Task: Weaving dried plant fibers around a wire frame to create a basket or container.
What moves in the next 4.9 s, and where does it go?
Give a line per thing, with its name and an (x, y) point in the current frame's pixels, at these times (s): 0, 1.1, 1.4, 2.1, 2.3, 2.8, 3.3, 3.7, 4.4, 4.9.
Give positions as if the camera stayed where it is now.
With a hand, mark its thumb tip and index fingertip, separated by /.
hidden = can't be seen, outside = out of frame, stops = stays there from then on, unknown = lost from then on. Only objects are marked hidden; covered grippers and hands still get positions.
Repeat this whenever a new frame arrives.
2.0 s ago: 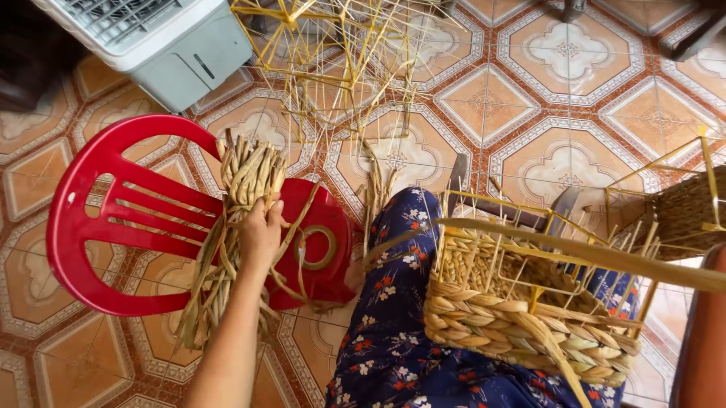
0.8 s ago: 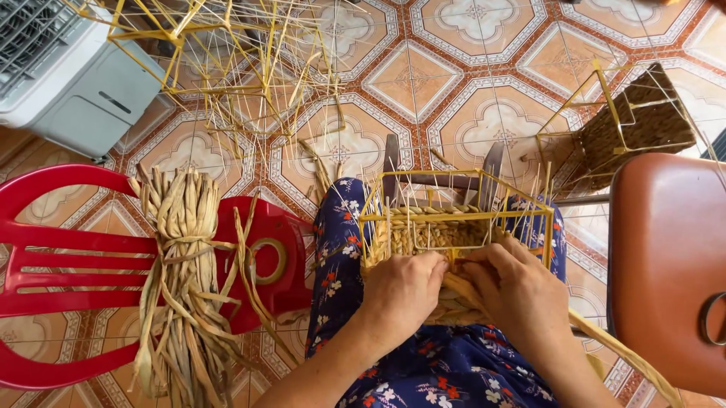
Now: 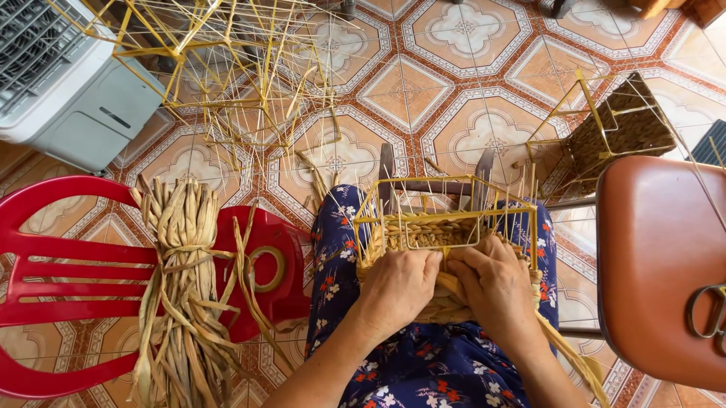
long dried fiber strand: (561, 346) (565, 218) (556, 254) (595, 260) (584, 292) (513, 278) (563, 280) (575, 282) (596, 285) (529, 275)
dried fiber strand: (454, 286) (482, 299) (478, 304) (471, 300) (512, 340) (504, 330) hidden hidden hidden (535, 325)
left hand: (438, 252)/(432, 278) (457, 266)/(456, 251) (452, 278)/(460, 261) (467, 274)/(465, 264) (471, 273)/(473, 267) (472, 262)/(476, 259) (472, 253)/(472, 258) (490, 298)/(501, 283) (483, 267)/(483, 257) (497, 267)/(503, 260)
right hand: (456, 267)/(455, 256) (488, 292)/(487, 271) (480, 272)/(483, 259) (506, 298)/(494, 291) (509, 296)/(515, 262) (516, 319)/(539, 283) (503, 301)/(493, 274) (513, 295)/(504, 271) (515, 290)/(510, 283) (532, 293)/(542, 274)

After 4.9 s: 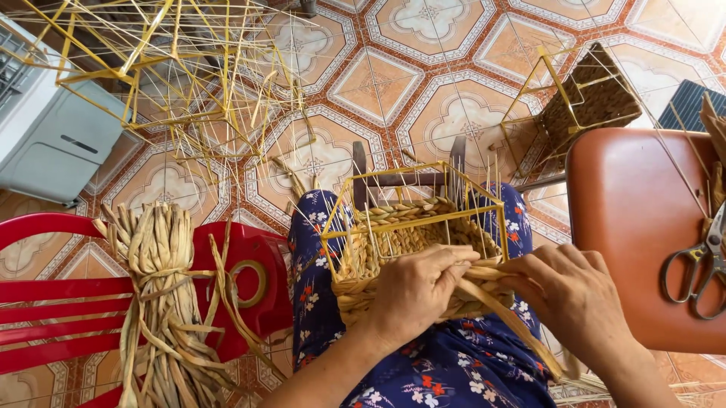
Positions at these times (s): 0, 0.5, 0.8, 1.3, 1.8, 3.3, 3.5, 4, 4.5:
partly woven basket on yellow wire frame: (415, 247) (413, 248) (417, 253) (412, 250) (410, 249) (409, 258) (411, 263) (412, 260) (415, 252)
dried fiber strand: (510, 320) (480, 302) (581, 229) (594, 209) (518, 271) hidden hidden hidden hidden
left hand: (465, 267)/(471, 259) (468, 262)/(464, 255) (487, 274)/(475, 273) (475, 270)/(474, 265) (488, 264)/(498, 261) (502, 275)/(486, 274) (494, 266)/(488, 268) (483, 263)/(492, 259) (418, 278)/(428, 272)
right hand: (505, 287)/(513, 266) (510, 329)/(511, 310) (516, 284)/(514, 267) (526, 256)/(512, 257) (541, 282)/(542, 264) (508, 255)/(506, 239) (508, 240)/(500, 216) (550, 256)/(535, 244) (644, 249)/(639, 240)

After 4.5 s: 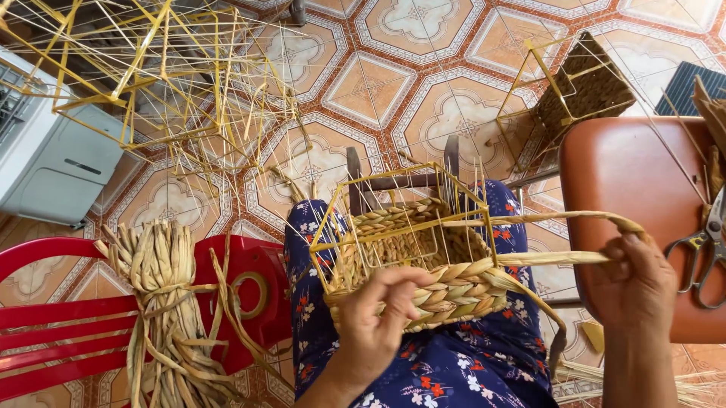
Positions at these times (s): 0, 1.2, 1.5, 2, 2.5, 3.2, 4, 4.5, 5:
partly woven basket on yellow wire frame: (408, 254) (379, 260) (398, 233) (403, 225) (384, 224) (360, 219) (373, 221) (373, 218) (383, 213)
left hand: (404, 282)/(415, 276) (479, 232)/(472, 228) (370, 210)/(356, 203) (302, 243)/(304, 226) (309, 240)/(306, 234) (308, 232)/(309, 230) (314, 240)/(318, 236) (319, 226)/(321, 225) (322, 223)/(330, 227)
right hand: (635, 239)/(629, 231) (520, 247)/(515, 235) (530, 226)/(529, 207) (498, 242)/(503, 220) (384, 244)/(373, 233) (305, 250)/(299, 232) (353, 227)/(344, 216) (321, 235)/(321, 230) (381, 243)/(386, 231)

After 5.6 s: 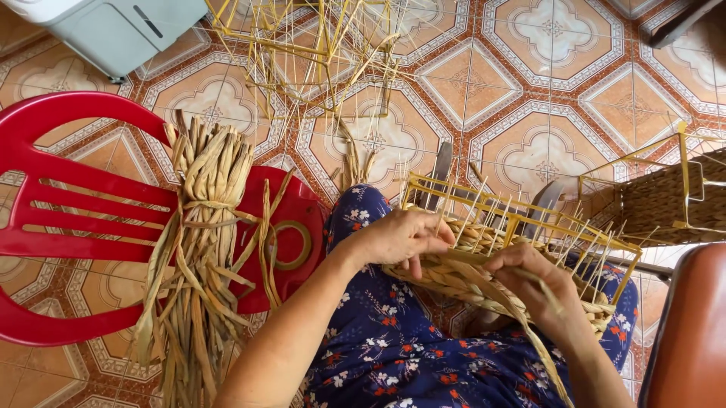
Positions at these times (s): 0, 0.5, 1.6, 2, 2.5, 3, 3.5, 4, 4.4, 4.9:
left hand: (444, 242)/(446, 239) (446, 237)/(449, 232) (449, 240)/(463, 205) (467, 255)/(461, 245) (463, 251)/(459, 250) (468, 243)/(465, 240) (475, 241)/(474, 232) (480, 254)/(476, 247) stops
right hand: (496, 279)/(482, 268) (495, 237)/(484, 239) (492, 326)/(474, 309) (502, 261)/(492, 239) (495, 277)/(496, 255) (537, 293)/(542, 288) (509, 302)/(513, 294) (500, 261)/(505, 252) (503, 259)/(508, 253) (515, 286)/(514, 277)

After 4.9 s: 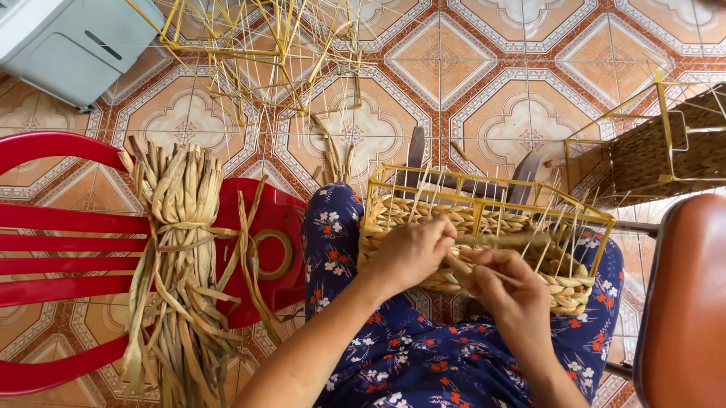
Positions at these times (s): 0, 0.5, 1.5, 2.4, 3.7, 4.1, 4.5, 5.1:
left hand: (449, 236)/(447, 236) (461, 232)/(464, 238) (470, 272)/(460, 270) (468, 248)/(468, 245) (482, 260)/(490, 257) (488, 253)/(483, 244) (484, 257)/(483, 248) (499, 247)/(505, 246)
right hand: (486, 267)/(484, 257) (508, 267)/(513, 260) (475, 250)/(470, 228) (501, 242)/(496, 232) (536, 292)/(538, 279) (550, 262)/(560, 235) (499, 250)/(498, 245) (540, 281)/(557, 280)

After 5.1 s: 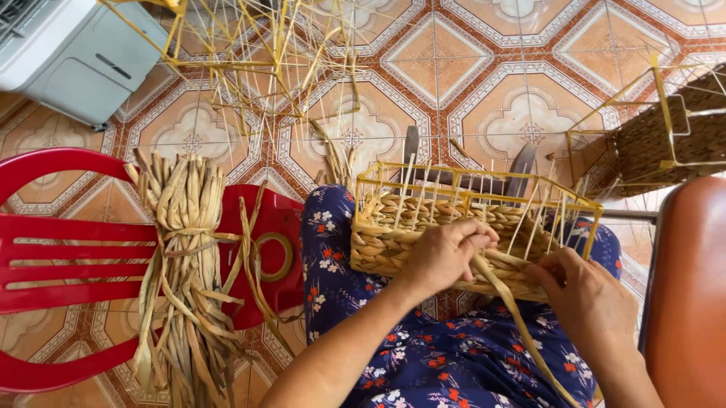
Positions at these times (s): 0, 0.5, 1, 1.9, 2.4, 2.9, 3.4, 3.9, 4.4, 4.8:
partly woven basket on yellow wire frame: (471, 233) (498, 240) (476, 234) (476, 234) (480, 235) (478, 236) (475, 236) stops
long pale dried fiber strand: (247, 258) (247, 258) (243, 236) (630, 292) (678, 330) (643, 302) (679, 309) (669, 329) (707, 336) (688, 330)
left hand: (488, 240)/(495, 238) (283, 232)/(284, 219) (239, 253)/(234, 250) (464, 288)/(468, 276) (490, 253)/(486, 245) (481, 268)/(478, 260) (497, 266)/(501, 257) (494, 254)/(491, 250) (510, 251)/(513, 250) (496, 246)/(495, 232)
right hand: (531, 272)/(549, 271) (606, 279)/(603, 280) (536, 269)/(538, 268) (653, 325)/(643, 302) (551, 290)/(554, 274) (488, 268)/(495, 250) (533, 290)/(535, 281) (521, 259)/(526, 247) (561, 278)/(569, 271) (535, 306)/(557, 271)

